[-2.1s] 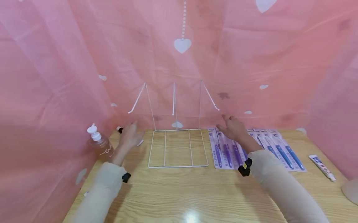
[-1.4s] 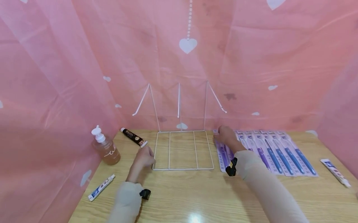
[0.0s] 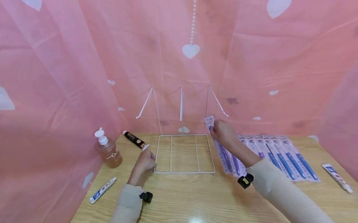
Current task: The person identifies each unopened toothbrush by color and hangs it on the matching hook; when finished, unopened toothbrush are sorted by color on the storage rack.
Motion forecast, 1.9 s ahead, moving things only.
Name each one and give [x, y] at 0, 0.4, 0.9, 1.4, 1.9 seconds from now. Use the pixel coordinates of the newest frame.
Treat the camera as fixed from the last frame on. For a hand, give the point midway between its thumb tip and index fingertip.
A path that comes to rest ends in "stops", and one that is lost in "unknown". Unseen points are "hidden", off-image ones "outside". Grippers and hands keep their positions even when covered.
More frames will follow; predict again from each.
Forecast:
purple toothbrush pack: [219, 146] [217, 144] [203, 144] [194, 142] [189, 131]
right hand: [221, 130] [216, 130] [203, 132] [194, 131] [192, 121]

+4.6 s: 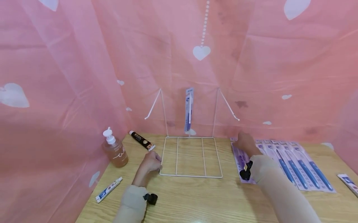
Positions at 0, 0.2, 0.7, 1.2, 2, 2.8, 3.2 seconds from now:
purple toothbrush pack: [239, 160] [239, 160] [238, 154] [228, 148] [213, 145] [200, 140] [191, 123]
right hand: [243, 144] [242, 143] [240, 136] [228, 131] [213, 131] [202, 129] [199, 116]

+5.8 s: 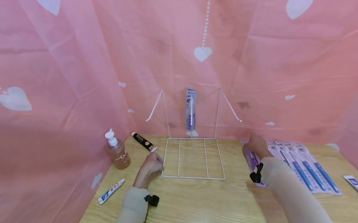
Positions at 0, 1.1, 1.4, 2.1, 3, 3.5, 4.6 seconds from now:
purple toothbrush pack: [251, 161] [243, 152] [236, 149] [212, 148] [201, 148] [195, 134] [190, 117]
right hand: [254, 145] [245, 132] [236, 130] [216, 135] [205, 135] [202, 122] [198, 106]

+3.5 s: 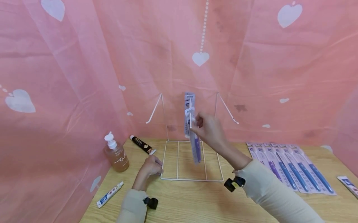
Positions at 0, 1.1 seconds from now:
purple toothbrush pack: [194, 136] [189, 119]
right hand: [200, 124] [197, 109]

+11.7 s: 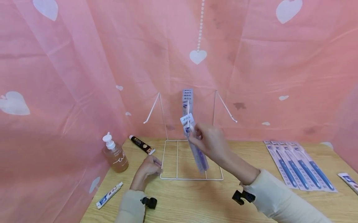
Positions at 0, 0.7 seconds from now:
purple toothbrush pack: [195, 144] [188, 123]
right hand: [199, 136] [194, 115]

